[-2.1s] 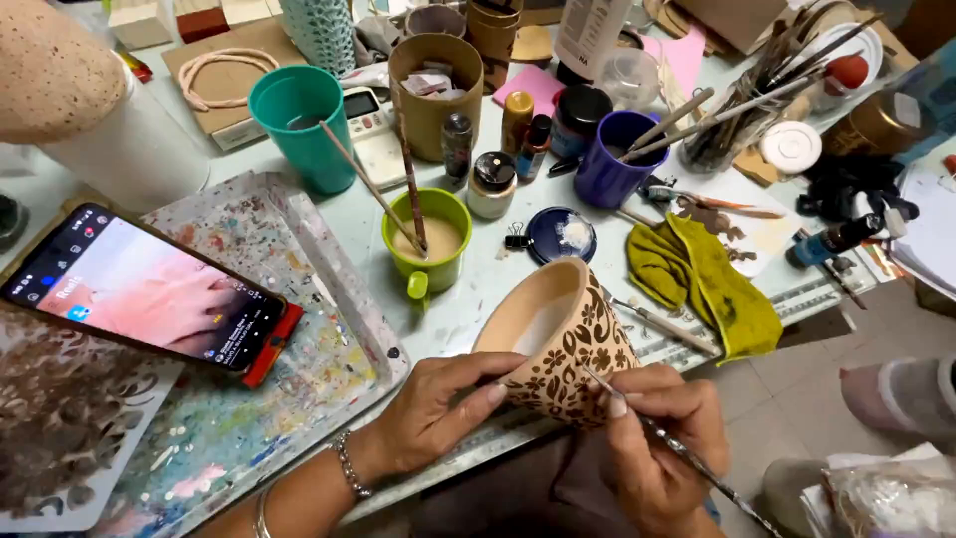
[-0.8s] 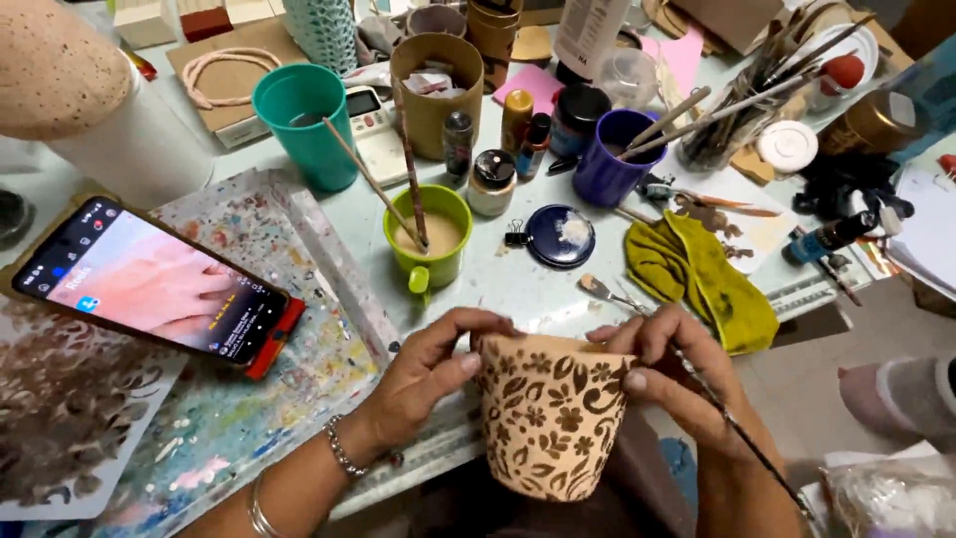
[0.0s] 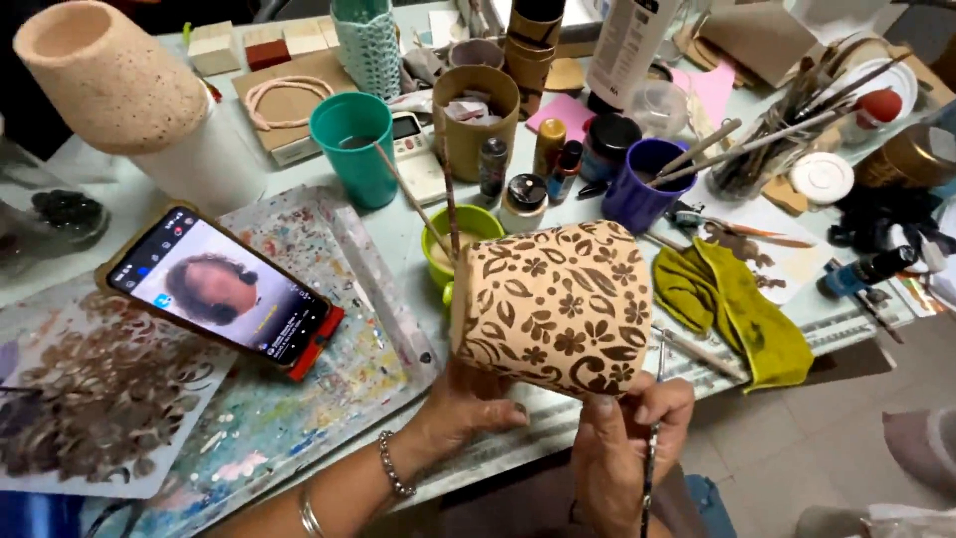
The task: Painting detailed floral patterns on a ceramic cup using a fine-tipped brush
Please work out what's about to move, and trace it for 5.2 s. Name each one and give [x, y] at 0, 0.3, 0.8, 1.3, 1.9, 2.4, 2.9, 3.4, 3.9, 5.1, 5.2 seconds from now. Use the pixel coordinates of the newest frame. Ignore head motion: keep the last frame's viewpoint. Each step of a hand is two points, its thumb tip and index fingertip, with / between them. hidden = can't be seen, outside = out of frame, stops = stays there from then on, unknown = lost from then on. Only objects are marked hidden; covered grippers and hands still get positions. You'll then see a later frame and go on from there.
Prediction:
beige ceramic cup with brown floral pattern: [553, 308] [523, 322] [520, 325] [535, 341] [547, 358] [545, 356] [544, 357] [539, 356] stops
fine-tipped paintbrush with dark speckled handle: [653, 441] [620, 455] [613, 469] [740, 465] [713, 503] [705, 501] [698, 501] [767, 459] [704, 359] [689, 490] [689, 489]
left hand: [524, 412]/[504, 314] [515, 413]/[507, 336] [519, 407]/[508, 331] [523, 414]/[512, 319] [523, 415]/[524, 318] [524, 414]/[527, 325] [522, 416]/[526, 326] [514, 413]/[519, 329] [508, 411]/[511, 325] [515, 412]/[521, 319] [514, 410]/[520, 318]
right hand: [605, 400]/[643, 418] [569, 413]/[609, 425] [561, 417]/[595, 424] [725, 439]/[743, 418] [658, 471]/[673, 469] [647, 460]/[672, 468] [642, 461]/[665, 470] [717, 408]/[734, 410] [643, 321]/[644, 318] [634, 452]/[661, 468] [633, 451]/[661, 466]

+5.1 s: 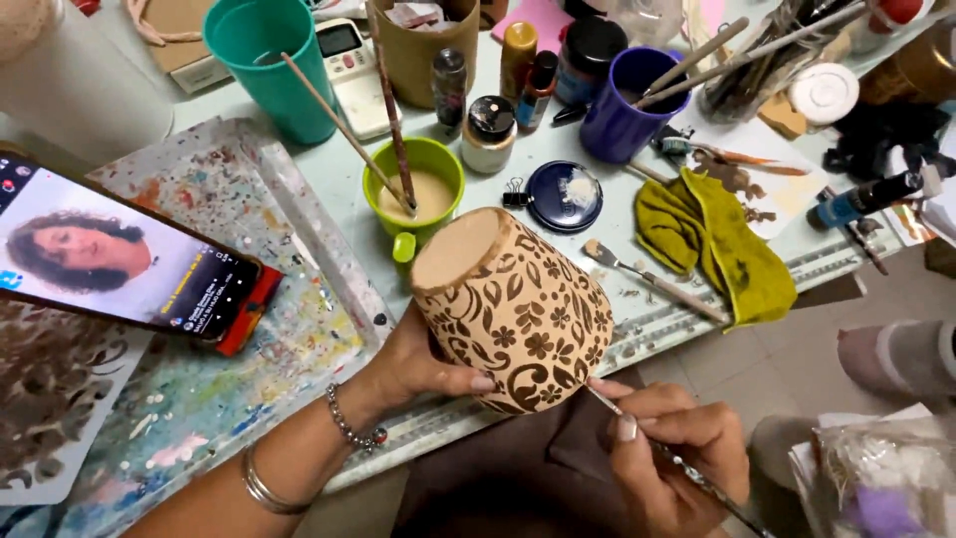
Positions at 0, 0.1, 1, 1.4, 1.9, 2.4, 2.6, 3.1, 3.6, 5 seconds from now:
fine-tipped paintbrush with dark speckled handle: [683, 465] [683, 464] [685, 463] [703, 452] [705, 455] [708, 456] [708, 458] stops
right hand: [621, 424]/[652, 439] [621, 422]/[651, 438] [617, 419]/[648, 437] [623, 416]/[650, 426] [618, 417]/[644, 421] [619, 419]/[645, 420] [620, 419]/[646, 423] [621, 415]/[649, 425] [625, 416]/[652, 426] [631, 422]/[656, 436]

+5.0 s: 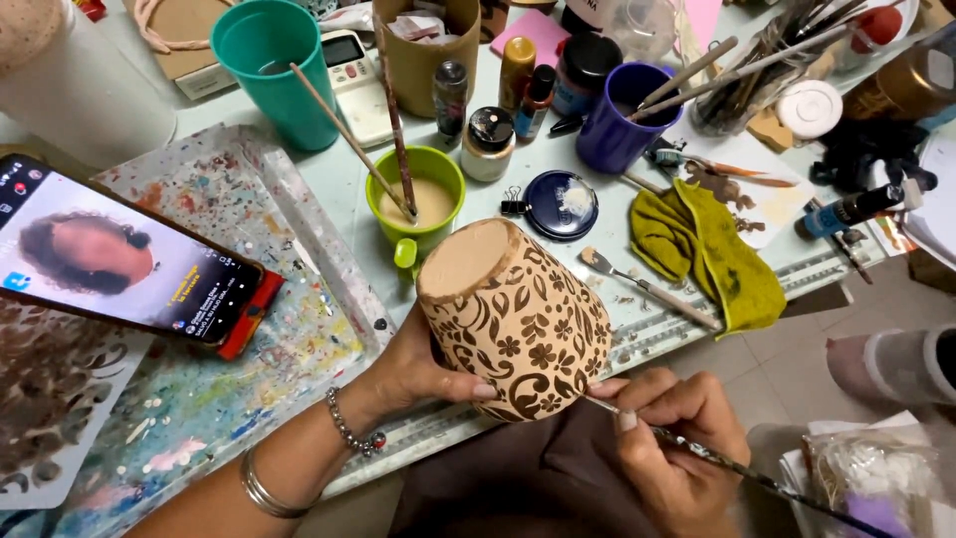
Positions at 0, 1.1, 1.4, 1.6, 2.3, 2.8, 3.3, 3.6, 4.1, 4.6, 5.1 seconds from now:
fine-tipped paintbrush with dark speckled handle: [708, 454] [648, 463] [644, 463] [643, 463] [644, 463] [654, 463] [687, 308] [681, 308] [734, 400] [664, 461] [661, 461]
right hand: [628, 418]/[652, 432] [623, 453]/[638, 453] [612, 444]/[631, 450] [612, 440]/[628, 448] [609, 440]/[628, 451] [622, 446]/[637, 453] [626, 275]/[630, 269] [619, 278]/[623, 273] [689, 364]/[705, 367] [627, 440]/[638, 442] [622, 443]/[634, 442]

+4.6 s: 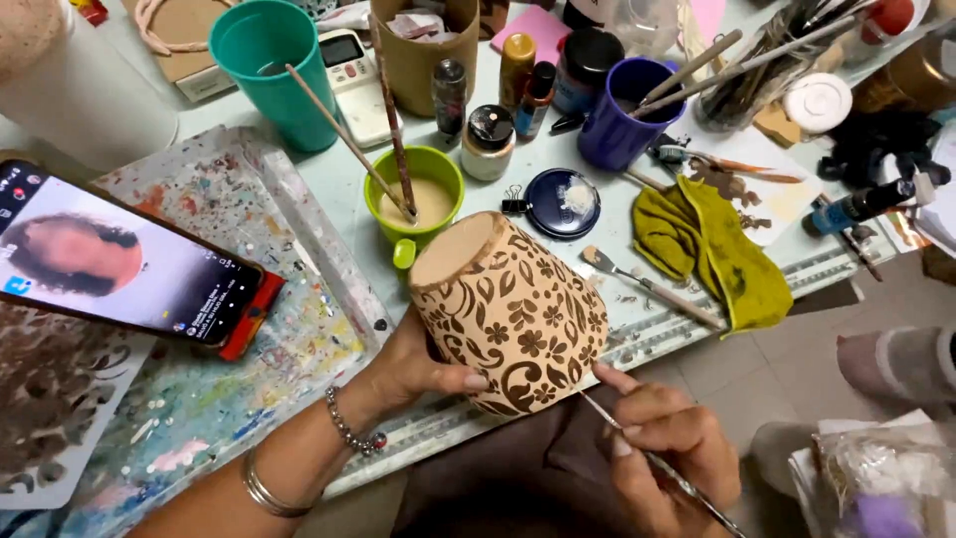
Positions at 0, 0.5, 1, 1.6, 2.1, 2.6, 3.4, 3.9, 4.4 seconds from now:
fine-tipped paintbrush with dark speckled handle: [663, 466] [661, 466] [684, 462] [685, 454] [685, 457] [666, 465] stops
right hand: [626, 444]/[638, 446] [621, 448]/[633, 447] [643, 437]/[652, 439] [639, 425]/[652, 427] [639, 427]/[650, 426] [622, 443]/[634, 442] [612, 436]/[631, 436] [620, 439]/[630, 442] [621, 443]/[629, 444]

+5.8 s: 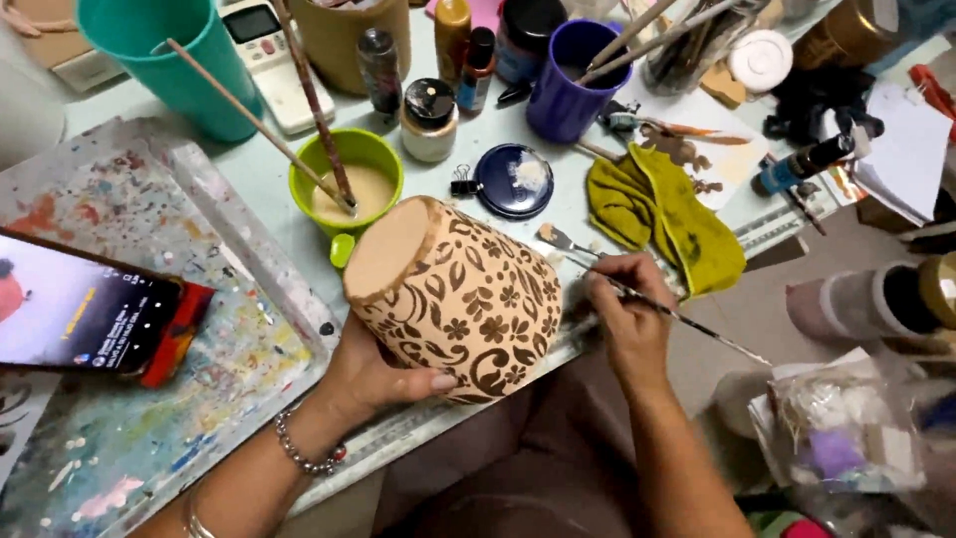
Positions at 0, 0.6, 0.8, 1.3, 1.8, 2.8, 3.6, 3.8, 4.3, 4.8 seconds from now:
fine-tipped paintbrush with dark speckled handle: [666, 311] [648, 282] [688, 307] [587, 461] [579, 457] [577, 458] [572, 456] [570, 458] [590, 455] [591, 454]
left hand: [445, 378]/[431, 276] [437, 372]/[423, 280] [441, 373]/[424, 277] [438, 380]/[424, 263] [438, 380]/[415, 261] stops
right hand: [596, 272]/[602, 268] [571, 255]/[578, 249] [599, 268]/[602, 264] [556, 437]/[580, 453] [536, 427]/[571, 448] [530, 421]/[562, 444] [531, 417]/[558, 445] [529, 425]/[553, 446] [542, 417]/[571, 437] [542, 418]/[570, 437]

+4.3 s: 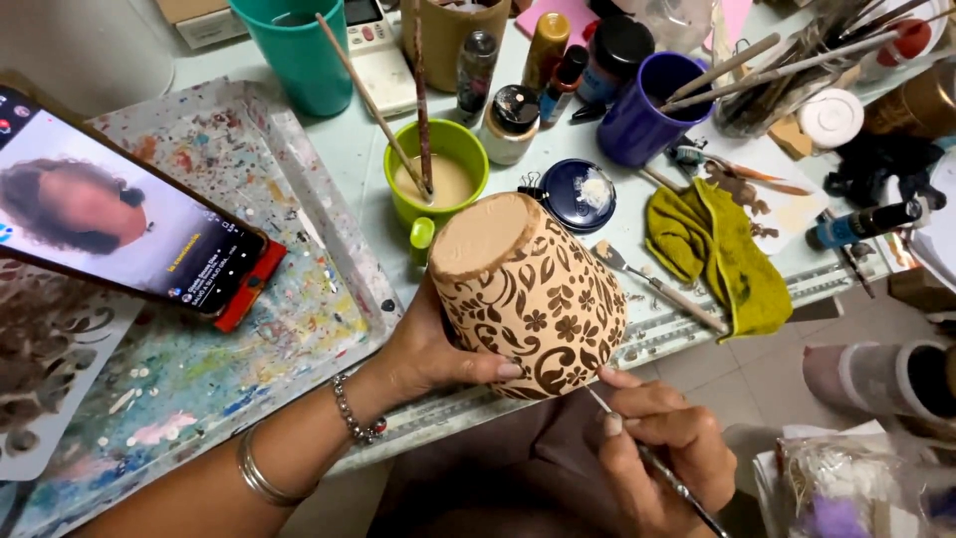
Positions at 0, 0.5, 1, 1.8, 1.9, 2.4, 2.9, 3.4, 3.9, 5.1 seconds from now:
fine-tipped paintbrush with dark speckled handle: [657, 465] [658, 464] [657, 464] [660, 465] [661, 466] [661, 466] [706, 449] [688, 467] [673, 472] [678, 467]
left hand: [512, 368]/[493, 251] [514, 367]/[497, 248] [514, 366]/[505, 250] [515, 366]/[496, 248] [514, 370]/[500, 253] [514, 370]/[501, 253] [513, 374]/[494, 246] [511, 378]/[496, 242] [514, 378]/[498, 242] [515, 387]/[499, 240]
right hand: [611, 421]/[640, 444] [610, 422]/[637, 444] [607, 420]/[636, 443] [609, 416]/[640, 448] [613, 421]/[641, 447] [609, 422]/[633, 444] [657, 409]/[667, 402] [638, 435]/[656, 439] [616, 430]/[643, 445] [636, 434]/[654, 440]

